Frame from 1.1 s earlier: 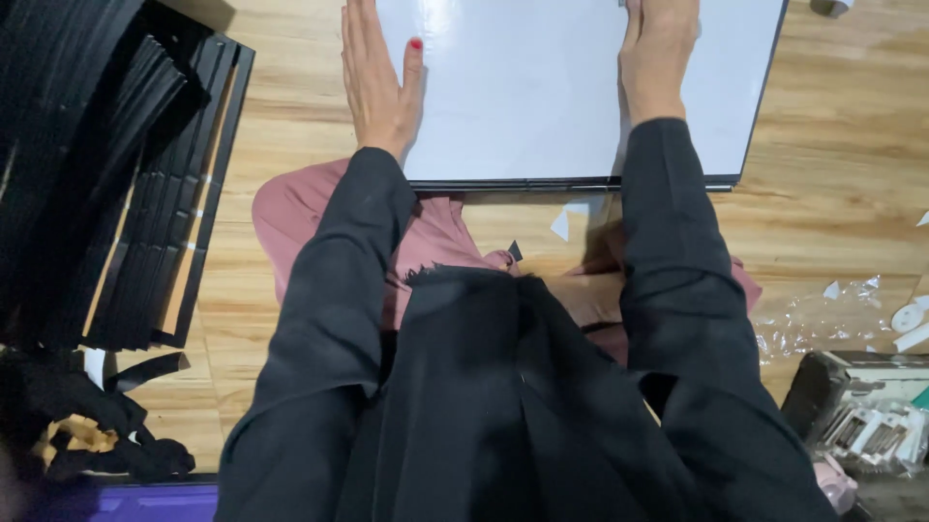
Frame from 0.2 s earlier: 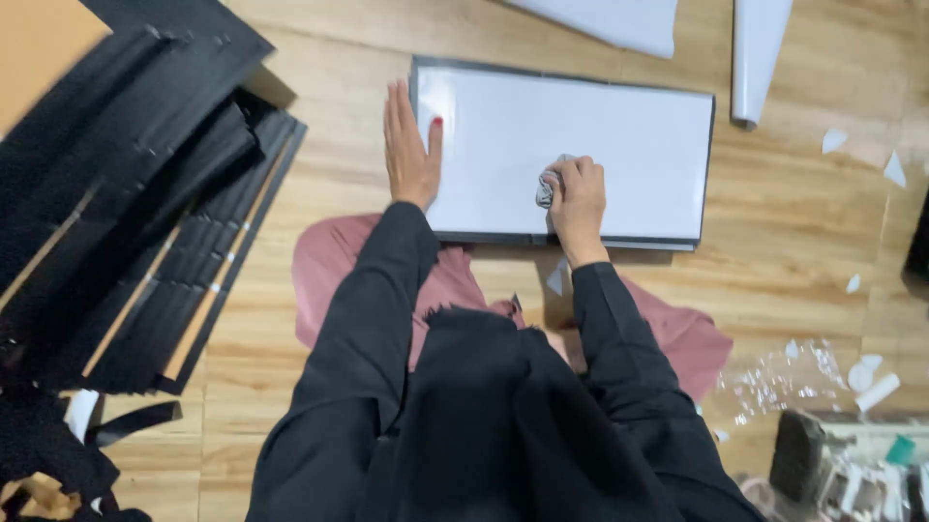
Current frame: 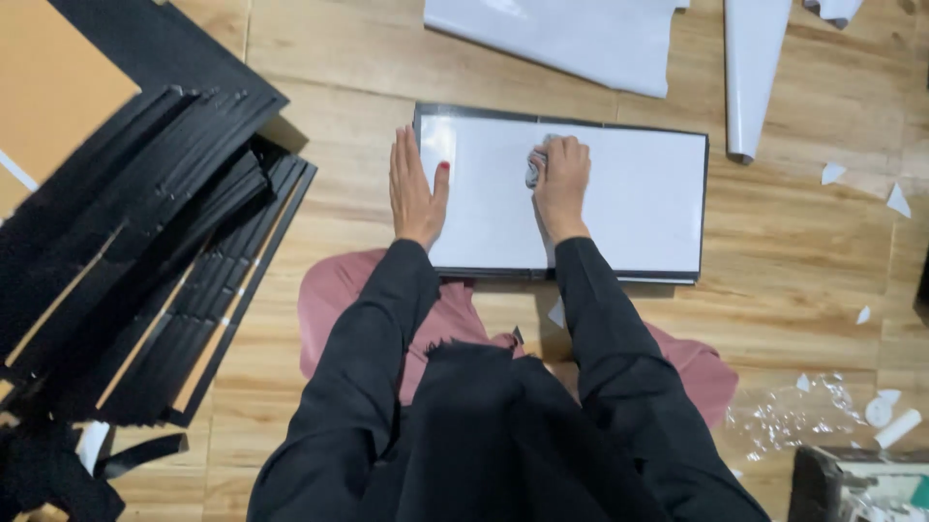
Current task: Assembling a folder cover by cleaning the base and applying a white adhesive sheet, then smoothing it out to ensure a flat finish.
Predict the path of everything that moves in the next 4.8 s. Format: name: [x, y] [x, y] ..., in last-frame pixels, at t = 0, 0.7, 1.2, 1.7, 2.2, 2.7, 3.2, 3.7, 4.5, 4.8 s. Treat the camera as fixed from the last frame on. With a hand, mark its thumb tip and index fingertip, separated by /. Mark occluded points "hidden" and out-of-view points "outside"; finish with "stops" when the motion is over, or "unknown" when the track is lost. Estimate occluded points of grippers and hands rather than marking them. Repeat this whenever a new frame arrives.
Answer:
grey wiping cloth: [539, 162] [530, 198] [531, 278] [534, 225] [542, 142] [548, 130] [672, 188] [715, 128] [580, 164] [438, 159]
left hand: [443, 162]/[409, 129] [450, 163]/[410, 130] [448, 162]/[408, 128] [448, 160]/[410, 127] [453, 161]/[413, 128] [450, 162]/[410, 128] [445, 164]/[407, 129] [450, 157]/[412, 122] [385, 156]/[409, 136] [366, 159]/[415, 137]
right hand: [532, 157]/[544, 155] [524, 199]/[529, 199] [522, 285]/[526, 282] [515, 227]/[530, 192] [503, 129]/[517, 96] [527, 129]/[543, 97] [657, 183]/[680, 159] [704, 128]/[730, 110] [568, 170]/[588, 143] [416, 155]/[415, 119]

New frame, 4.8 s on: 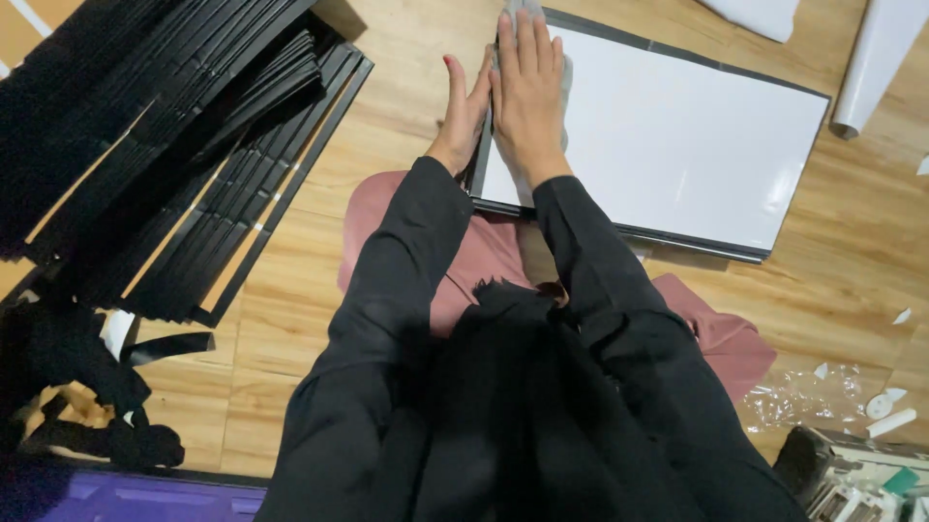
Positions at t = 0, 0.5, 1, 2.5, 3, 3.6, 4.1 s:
grey wiping cloth: [528, 80] [523, 208] [770, 240] [767, 303] stops
black folder cover with white sheet: [646, 138] [646, 138] [646, 138] [664, 150] [666, 149] [667, 157] [667, 157]
tan cardboard cover with black edges: outside outside outside outside outside outside [22, 25]
left hand: [446, 66]/[497, 47] [472, 75]/[507, 57] [494, 102]/[466, 80] [655, 33]/[627, 1] [638, 50]/outside [136, 22]/outside [107, 16]/[82, 36]
right hand: [497, 70]/[507, 24] [502, 221]/[486, 201] [740, 246]/[750, 218] [561, 257]/[581, 194] [539, 238]/[577, 158] [691, 274]/[751, 254] [607, 272]/[632, 241]

